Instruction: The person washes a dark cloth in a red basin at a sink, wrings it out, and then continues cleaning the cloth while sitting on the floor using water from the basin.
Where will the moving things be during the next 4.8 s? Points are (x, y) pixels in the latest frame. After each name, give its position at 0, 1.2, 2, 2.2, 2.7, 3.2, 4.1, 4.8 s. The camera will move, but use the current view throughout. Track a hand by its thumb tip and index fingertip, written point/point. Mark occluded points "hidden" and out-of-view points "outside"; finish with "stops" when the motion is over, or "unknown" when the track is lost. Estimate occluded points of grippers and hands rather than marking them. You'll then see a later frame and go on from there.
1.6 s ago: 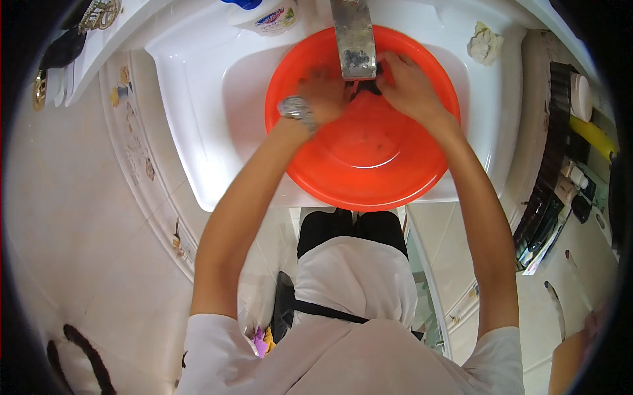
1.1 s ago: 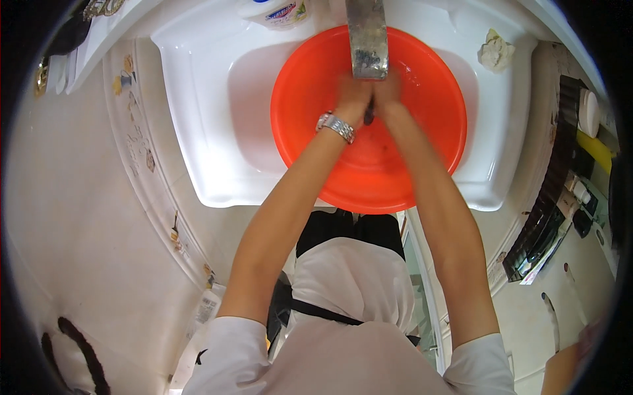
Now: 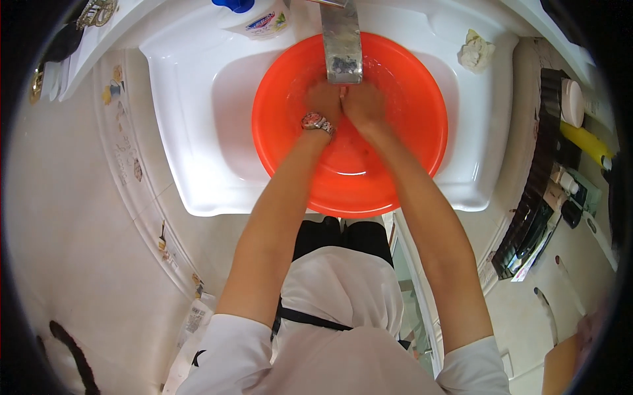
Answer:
dark gray cloth: hidden (356, 100) (371, 102) (369, 100) (364, 116) (371, 116) hidden (367, 111)
left hand: (341, 91)/(330, 92) (350, 92)/(343, 84) (355, 86)/(355, 86) (348, 103)/(346, 95) (352, 87)/(346, 87) (368, 81)/(375, 87) (346, 67)/(371, 73) (372, 82)/(367, 84)
right hand: (337, 84)/(351, 83) (364, 87)/(375, 73) (380, 86)/(376, 90) (386, 94)/(389, 88) (357, 73)/(354, 80) (380, 75)/(369, 85) (347, 74)/(350, 76) (370, 76)/(353, 73)

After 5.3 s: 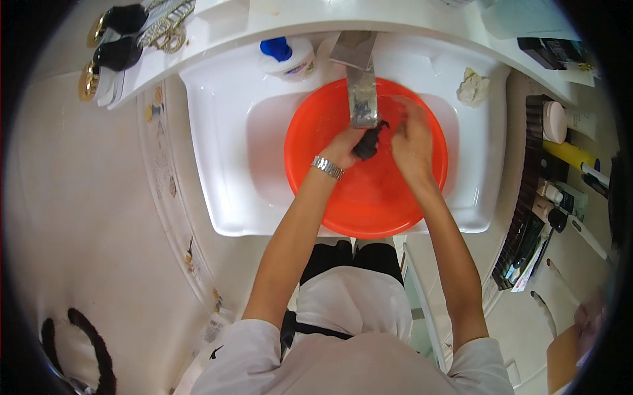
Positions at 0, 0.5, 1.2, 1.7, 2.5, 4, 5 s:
dark gray cloth: (367, 144) (359, 158) (373, 158) (365, 158) (355, 162) (295, 182) (329, 279)
red plastic basin: (366, 158) (366, 158) (366, 158) (366, 158) (366, 158) (383, 160) (410, 291)
left hand: (378, 118)/(378, 123) (384, 123)/(379, 119) (373, 130)/(385, 147) (353, 176)/(377, 145) (349, 167)/(340, 169) (315, 151)/(316, 154) (371, 256)/(354, 259)
right hand: (405, 119)/(398, 102) (368, 100)/(344, 59) (374, 177)/(387, 138) (358, 176)/(358, 169) (361, 169)/(365, 166) (438, 192)/(434, 174) (421, 327)/(429, 311)

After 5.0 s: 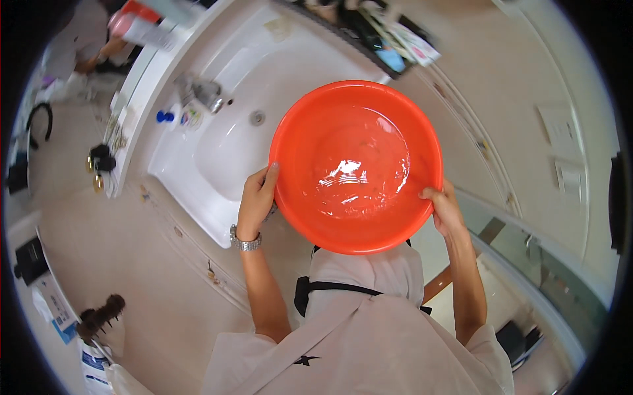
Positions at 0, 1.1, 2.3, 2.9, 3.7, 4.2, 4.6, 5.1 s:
dark gray cloth: (273, 205) hidden hidden hidden (559, 305) (568, 295) (573, 290) (575, 284)
red plastic basin: (356, 167) (484, 324) (514, 345) (530, 338) (552, 324) (562, 312) (569, 305) (571, 299)
left hand: (277, 164)/(283, 181) (502, 284)/(490, 280) (528, 323)/(524, 321) (541, 319)/(539, 315) (559, 307)/(557, 306) (568, 297)/(566, 296) (573, 292)/(572, 291) (574, 287)/(573, 286)
right hand: (424, 193)/(417, 175) (460, 343)/(465, 335) (493, 356)/(494, 352) (512, 347)/(513, 343) (537, 332)/(536, 331) (549, 320)/(547, 318) (556, 313)/(554, 313) (559, 305)/(556, 305)

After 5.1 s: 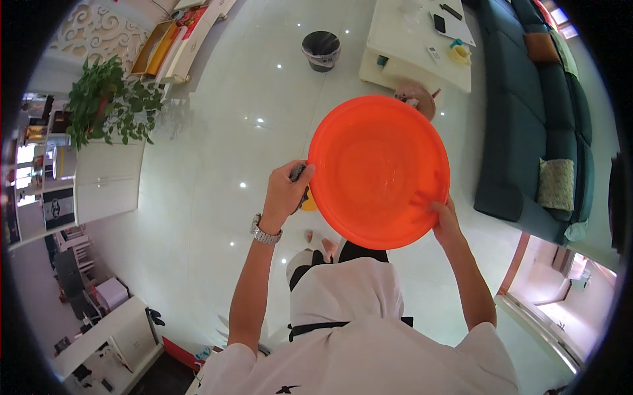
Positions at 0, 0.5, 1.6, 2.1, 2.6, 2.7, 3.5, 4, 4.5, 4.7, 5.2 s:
dark gray cloth: (299, 180) (303, 114) (318, 111) (306, 121) (284, 124) (276, 124) (233, 148) (205, 162) (186, 173) (178, 182) (170, 183)
red plastic basin: (379, 172) (356, 87) (346, 106) stops
left hand: (312, 165)/(312, 170) (314, 109)/(312, 112) (323, 109)/(320, 110) (311, 108)/(309, 115) (282, 124)/(287, 115) (276, 125)/(275, 114) (229, 144)/(225, 142) (201, 171)/(196, 162) (182, 185)/(179, 178) (173, 190)/(166, 183) (167, 201)/(164, 202)
right hand: (429, 204)/(429, 182) (409, 146)/(409, 133) (372, 139)/(378, 134) (388, 130)/(401, 130) (322, 101)/(319, 93) (296, 118)/(291, 110) (232, 135)/(233, 131) (202, 145)/(206, 147) (167, 160)/(170, 161) (156, 166)/(158, 167) (168, 163)/(164, 165)

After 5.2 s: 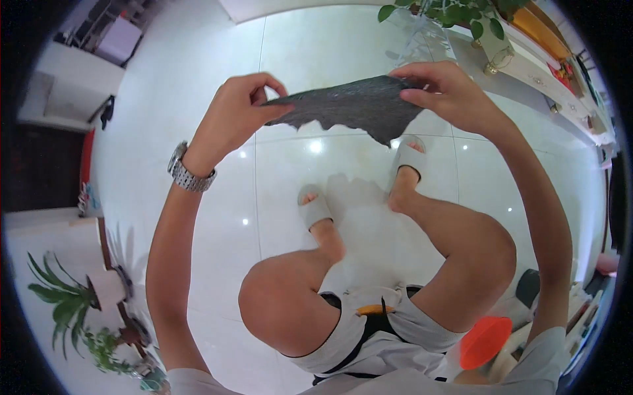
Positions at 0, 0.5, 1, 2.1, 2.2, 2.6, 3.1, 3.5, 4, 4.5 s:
dark gray cloth: (346, 109) (324, 84) (296, 39) (317, 26) (323, 15) outside (346, 11) (338, 37) (361, 33) (356, 66)
left hand: (285, 108)/(279, 101) (257, 87)/(254, 83) (253, 48)/(255, 49) (286, 16)/(286, 17) (290, 7)/(292, 8) outside (320, 15)/(319, 17) (334, 46)/(334, 36) (360, 38)/(359, 28) (356, 76)/(354, 65)
right hand: (406, 93)/(391, 76) (364, 49)/(354, 51) outside/(339, 5) (353, 15)/(348, 22) (360, 7)/(356, 10) outside (372, 21)/(372, 24) (342, 48)/(348, 37) (364, 38)/(370, 30) (362, 72)/(365, 62)

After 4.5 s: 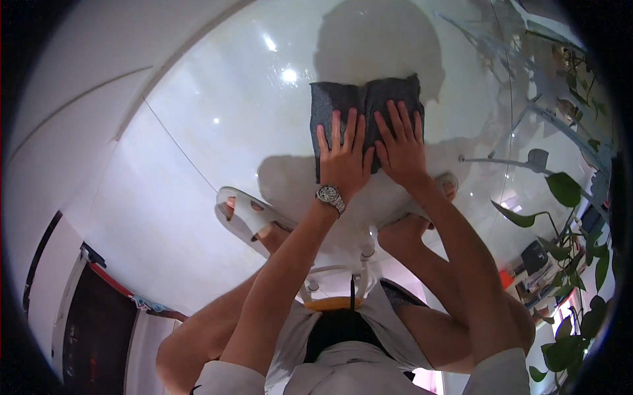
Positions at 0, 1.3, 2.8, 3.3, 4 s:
dark gray cloth: (364, 117) (300, 54) (249, 90) (272, 132) (290, 186)
left hand: (372, 148)/(359, 116) (312, 67)/(289, 37) (279, 97)/(238, 69) (300, 131)/(262, 110) (280, 230)/(269, 216)
right hand: (380, 134)/(379, 107) (316, 65)/(309, 35) (281, 98)/(267, 71) (303, 130)/(288, 108) (351, 208)/(348, 201)

